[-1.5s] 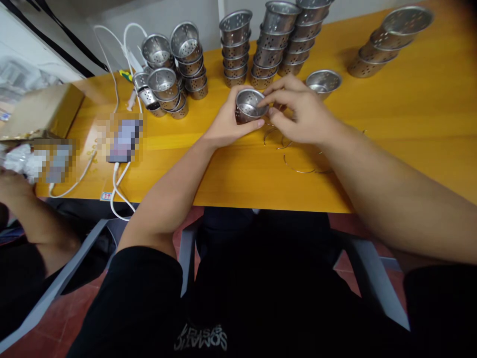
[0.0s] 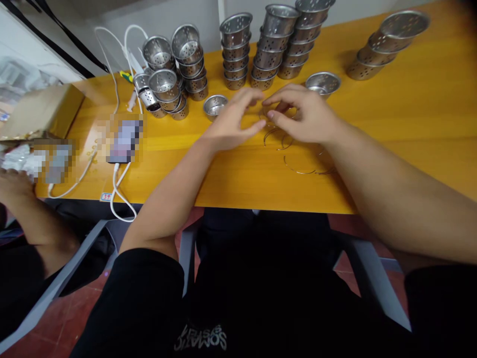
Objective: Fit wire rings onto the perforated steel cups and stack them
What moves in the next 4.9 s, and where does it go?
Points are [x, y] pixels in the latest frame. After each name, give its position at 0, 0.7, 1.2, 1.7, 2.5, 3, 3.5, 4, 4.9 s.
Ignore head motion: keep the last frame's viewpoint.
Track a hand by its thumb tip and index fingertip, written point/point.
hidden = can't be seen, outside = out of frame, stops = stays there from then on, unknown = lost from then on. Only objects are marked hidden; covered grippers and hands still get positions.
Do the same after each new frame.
perforated steel cup: [321, 85] [321, 85] [321, 85] [321, 81] [249, 101] [249, 97] [252, 97] [250, 94] [246, 92]
thin wire ring: hidden hidden hidden hidden hidden [289, 120] [291, 120] [289, 119] [300, 100]
left hand: [260, 124]/[266, 98] [243, 127]/[238, 111] [252, 130]/[252, 112] [253, 129]/[253, 104] [254, 119]/[248, 82] [254, 117]/[246, 80] [254, 118]/[246, 82] [254, 114]/[244, 80] [254, 107]/[243, 71]
right hand: [265, 117]/[261, 112] [300, 83]/[296, 83] unknown

